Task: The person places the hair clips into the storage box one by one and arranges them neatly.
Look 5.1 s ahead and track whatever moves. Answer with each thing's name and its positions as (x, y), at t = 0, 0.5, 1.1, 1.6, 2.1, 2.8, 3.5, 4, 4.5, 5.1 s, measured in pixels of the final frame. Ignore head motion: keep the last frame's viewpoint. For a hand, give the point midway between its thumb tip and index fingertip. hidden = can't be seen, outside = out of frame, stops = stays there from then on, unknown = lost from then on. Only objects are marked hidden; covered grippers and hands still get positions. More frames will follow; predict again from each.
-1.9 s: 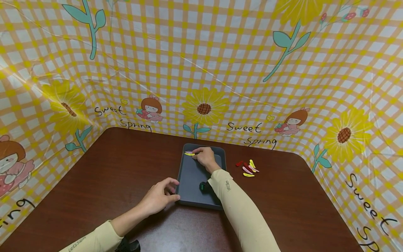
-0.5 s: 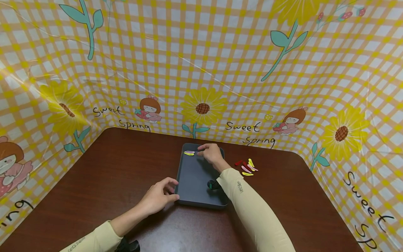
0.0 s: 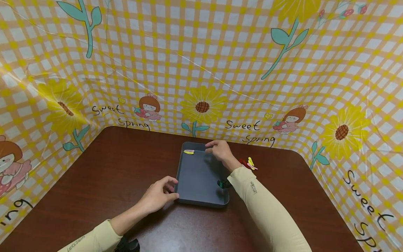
right hand: (219, 148) (225, 146) (239, 146) (251, 148) (255, 152) (258, 155) (258, 155) (260, 156) (264, 159) (267, 164)

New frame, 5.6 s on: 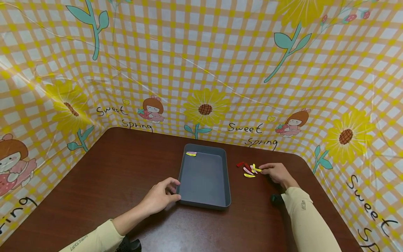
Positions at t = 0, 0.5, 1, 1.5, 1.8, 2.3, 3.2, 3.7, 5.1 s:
yellow hair clip: (257, 170) (260, 170) (261, 170) (261, 170) (261, 170) (261, 171) (261, 168) (260, 165) (248, 156)
right hand: (269, 169) (273, 170) (274, 171) (274, 171) (274, 172) (275, 171) (275, 169) (273, 166) (262, 158)

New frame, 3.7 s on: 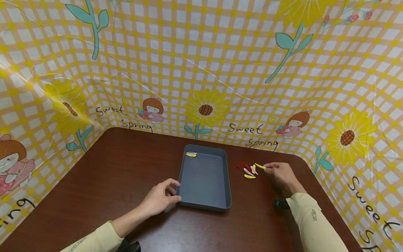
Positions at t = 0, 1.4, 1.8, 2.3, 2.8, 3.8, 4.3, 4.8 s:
yellow hair clip: (260, 166) (249, 157) (242, 155) (232, 152) (221, 149) (202, 151) (197, 152) (193, 155)
right hand: (273, 167) (263, 159) (256, 155) (245, 153) (235, 150) (217, 152) (212, 153) (208, 155)

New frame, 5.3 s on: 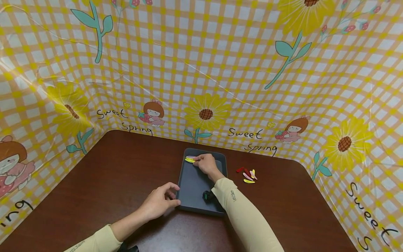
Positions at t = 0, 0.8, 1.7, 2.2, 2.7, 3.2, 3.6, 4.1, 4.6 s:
right hand: (205, 161) (204, 161) (205, 161) (205, 160) (212, 159) (221, 157) (228, 157) (240, 160) (251, 163)

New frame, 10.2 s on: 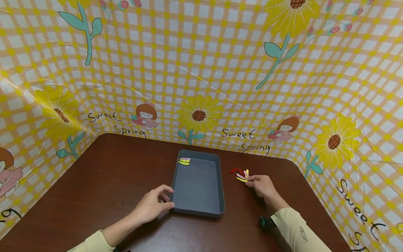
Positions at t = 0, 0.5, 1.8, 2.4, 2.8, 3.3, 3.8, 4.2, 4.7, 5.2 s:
yellow hair clip: (242, 180) (239, 174) (221, 164) (211, 162) (205, 160) (198, 159) (193, 162) (188, 163) (185, 164) (184, 165)
right hand: (255, 180) (253, 174) (235, 165) (225, 162) (219, 161) (212, 160) (206, 161) (203, 162) (199, 164) (197, 165)

